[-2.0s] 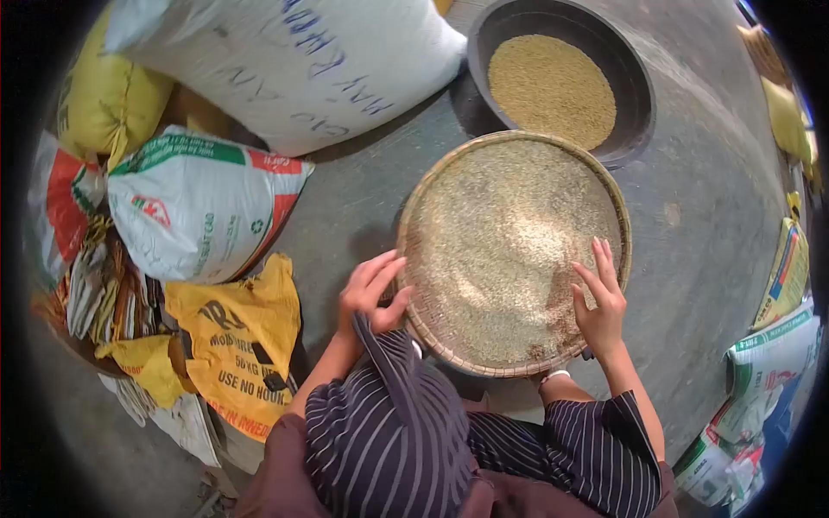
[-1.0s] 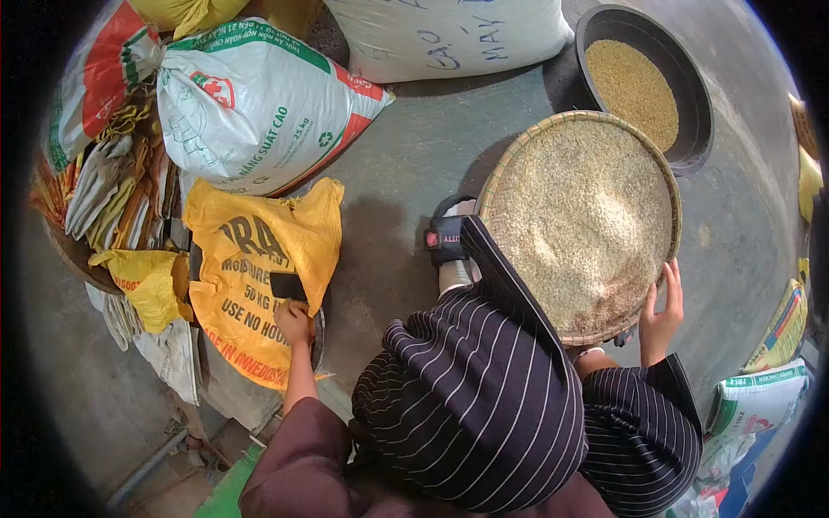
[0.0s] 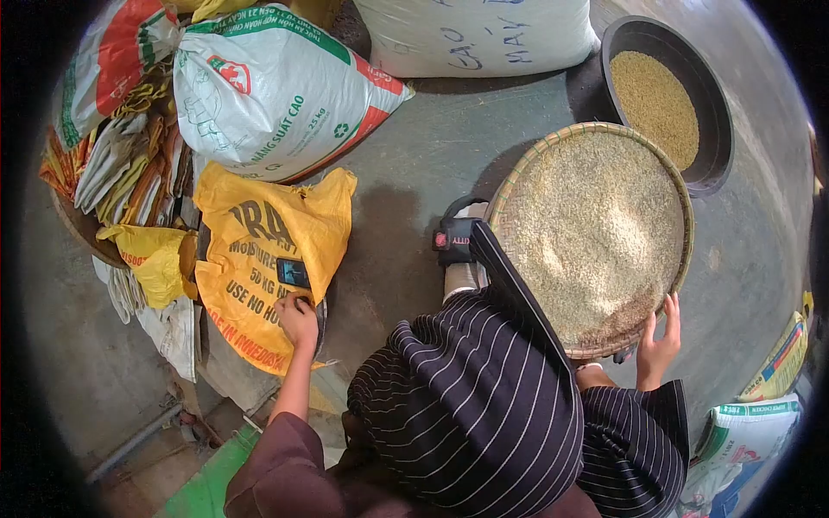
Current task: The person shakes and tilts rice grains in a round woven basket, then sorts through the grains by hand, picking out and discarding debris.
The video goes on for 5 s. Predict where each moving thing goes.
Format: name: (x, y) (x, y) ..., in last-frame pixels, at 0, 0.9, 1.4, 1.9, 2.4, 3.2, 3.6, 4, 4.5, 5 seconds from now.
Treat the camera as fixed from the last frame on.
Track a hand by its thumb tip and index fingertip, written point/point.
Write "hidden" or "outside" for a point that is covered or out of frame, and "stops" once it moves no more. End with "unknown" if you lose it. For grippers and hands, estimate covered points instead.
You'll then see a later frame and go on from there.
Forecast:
round woven basket of rice: (588, 241) (607, 235) (616, 245) (618, 252) (617, 245) (599, 257) (606, 253) (595, 251) (608, 245) (613, 254)
left hand: (299, 301)/(295, 296) (526, 163)/(521, 144) (527, 145)/(525, 132) (542, 159)/(537, 151) (542, 147)/(532, 140) (518, 176)/(512, 165) (508, 194)/(499, 171) (509, 175)/(507, 157) (513, 169)/(508, 163) (529, 168)/(524, 161)
right hand: (655, 317)/(668, 295) (670, 295)/(680, 284) (684, 300)/(692, 287) (684, 310)/(687, 299) (675, 317)/(674, 311) (658, 324)/(653, 322) (668, 323)/(665, 313) (658, 322)/(653, 316) (675, 315)/(673, 306) (677, 324)/(671, 317)

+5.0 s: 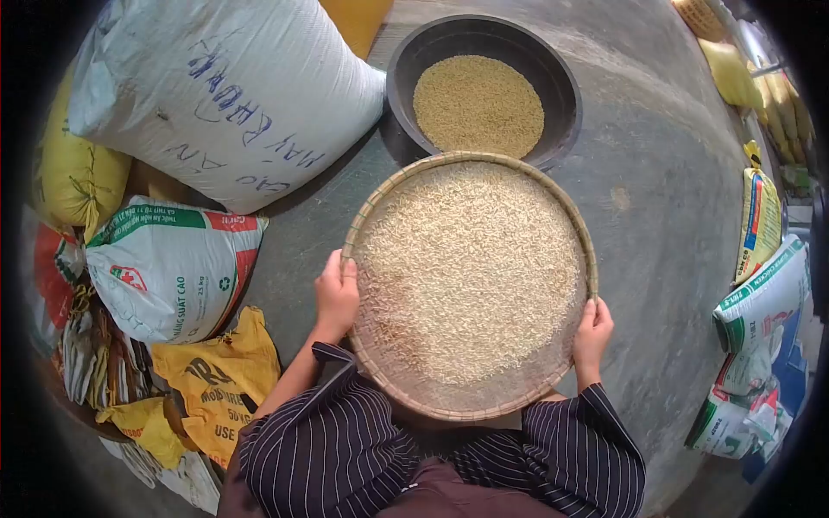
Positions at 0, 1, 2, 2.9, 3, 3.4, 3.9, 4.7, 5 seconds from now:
round woven basket of rice: (470, 286) (475, 269) (455, 270) (455, 282) stops
left hand: (349, 260)/(348, 253) (350, 252)/(351, 241) (333, 251)/(332, 242) (419, 207)/(425, 200) (424, 205)/(421, 203) (397, 216)/(400, 213) (400, 223)/(401, 208) (397, 217)/(400, 212) (433, 131)/(431, 127)
right hand: (590, 300)/(583, 295) (597, 298)/(592, 288) (576, 302)/(572, 298) (556, 301)/(575, 313) (557, 304)/(575, 317) stops

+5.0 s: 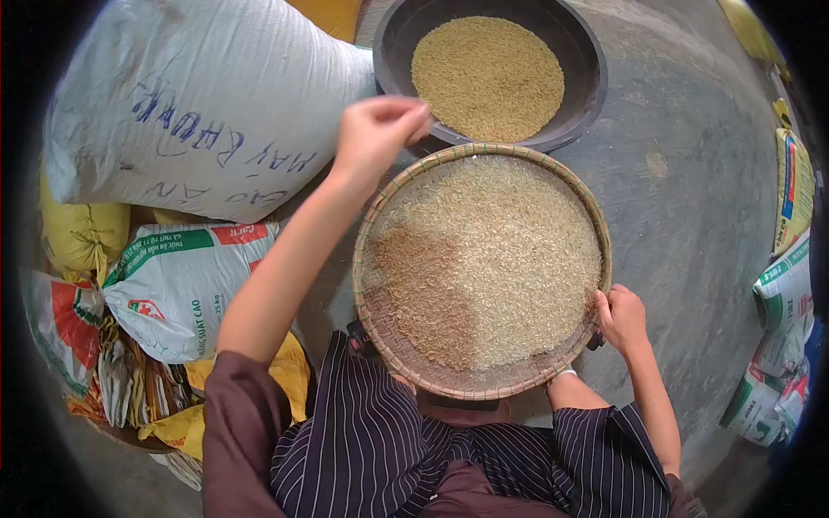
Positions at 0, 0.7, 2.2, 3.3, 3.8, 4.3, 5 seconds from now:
left hand: (427, 113)/(426, 107) (390, 238)/(388, 229) (452, 241)/(450, 192) (439, 253)/(447, 231) (426, 253)/(457, 226) (365, 254)/(352, 237) (357, 230)/(348, 226)
right hand: (596, 294)/(607, 309) (596, 292)/(607, 308) (554, 268)/(563, 228) (529, 242)/(542, 195) (516, 325)/(499, 297) (601, 283)/(612, 261) (626, 287)/(629, 267)

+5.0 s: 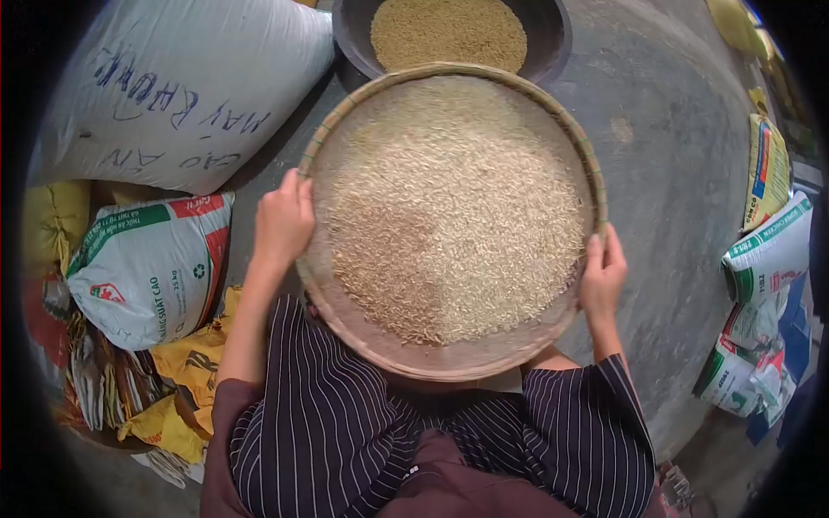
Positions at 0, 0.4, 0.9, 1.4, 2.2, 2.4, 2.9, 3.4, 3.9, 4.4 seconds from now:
round woven basket of rice: (452, 221) (451, 225) (442, 222) (448, 245) (450, 236) (451, 230) (445, 236) (441, 230) (425, 236) (430, 255)
left hand: (308, 185)/(299, 182) (306, 188)/(303, 187) (303, 174)/(297, 183) (310, 199)/(303, 211) (307, 196)/(296, 211) (302, 192)/(295, 203) (296, 192)/(290, 205) (296, 180)/(287, 195) (277, 184)/(270, 201) (270, 214)/(267, 228)
right hand: (591, 239)/(594, 221) (594, 232)/(593, 215) (596, 233)/(596, 218) (592, 239)/(589, 224) (602, 232)/(600, 217) (603, 230)/(599, 215) (609, 249)/(605, 232) (612, 237)/(611, 222) (603, 235)/(594, 228) (607, 242)/(598, 232)

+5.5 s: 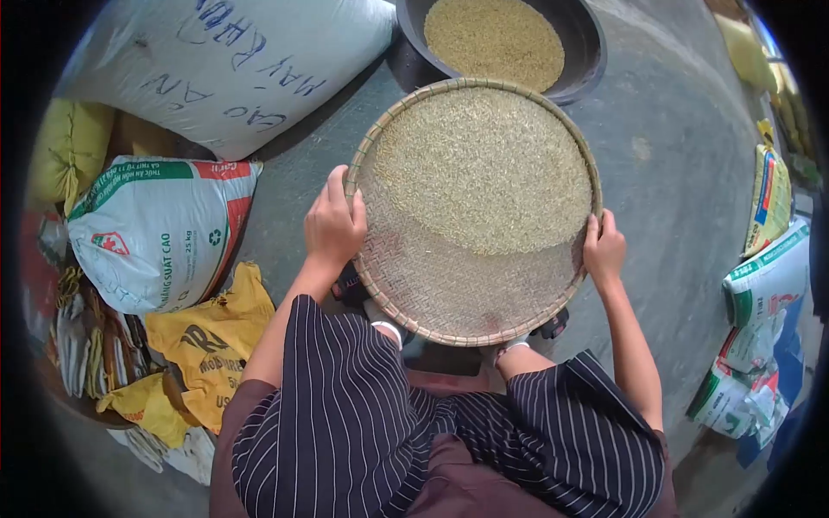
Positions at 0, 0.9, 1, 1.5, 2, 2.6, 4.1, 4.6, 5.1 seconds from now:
left hand: (358, 196)/(346, 177) (487, 262)/(491, 246) (486, 258)/(489, 245) (478, 252)/(487, 242) (467, 240)/(465, 236) (480, 233)/(488, 220) (481, 241)/(479, 233) (478, 220)/(488, 209) (476, 249)/(478, 239)
right hand: (592, 216)/(596, 210) (601, 233)/(609, 215) (591, 243)/(598, 224) (538, 260)/(540, 243) (492, 261)/(498, 247) (492, 254)/(497, 246) (505, 263)/(508, 254) (506, 254)/(507, 250) (519, 191)/(523, 172)

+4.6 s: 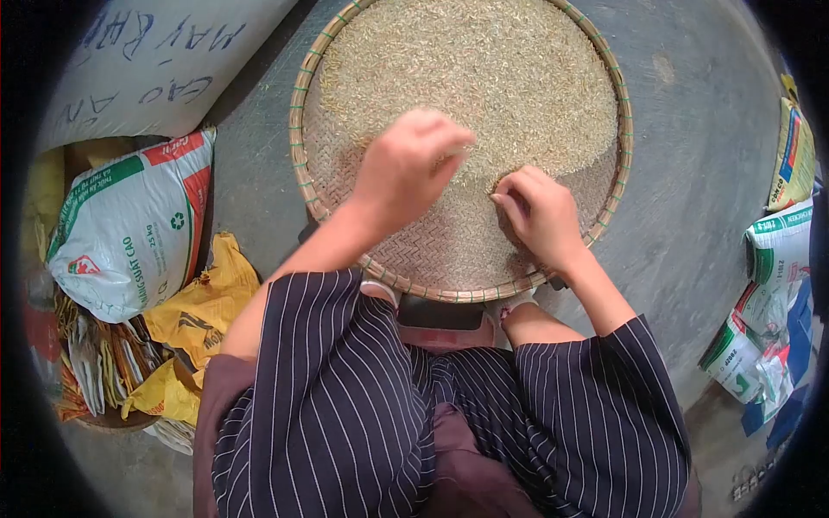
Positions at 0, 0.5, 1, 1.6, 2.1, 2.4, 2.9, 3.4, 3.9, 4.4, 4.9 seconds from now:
left hand: (457, 154)/(470, 137) (462, 190)/(463, 177) (461, 190)/(461, 178) (462, 187)/(463, 175) (459, 189)/(459, 181) (462, 187)/(460, 182) (464, 187)/(463, 185) outside (446, 208)/(462, 198) (459, 201)/(471, 189) (456, 198)/(470, 188)
right hand: (502, 194)/(504, 189) (512, 110)/(516, 84) (488, 192)/(487, 185) (484, 187)/(484, 183) (484, 187)/(491, 184) (500, 160)/(511, 158) (538, 45)/(540, 11) (501, 200)/(506, 182) (496, 201)/(502, 187) (492, 194)/(497, 189) (491, 197)/(494, 191)

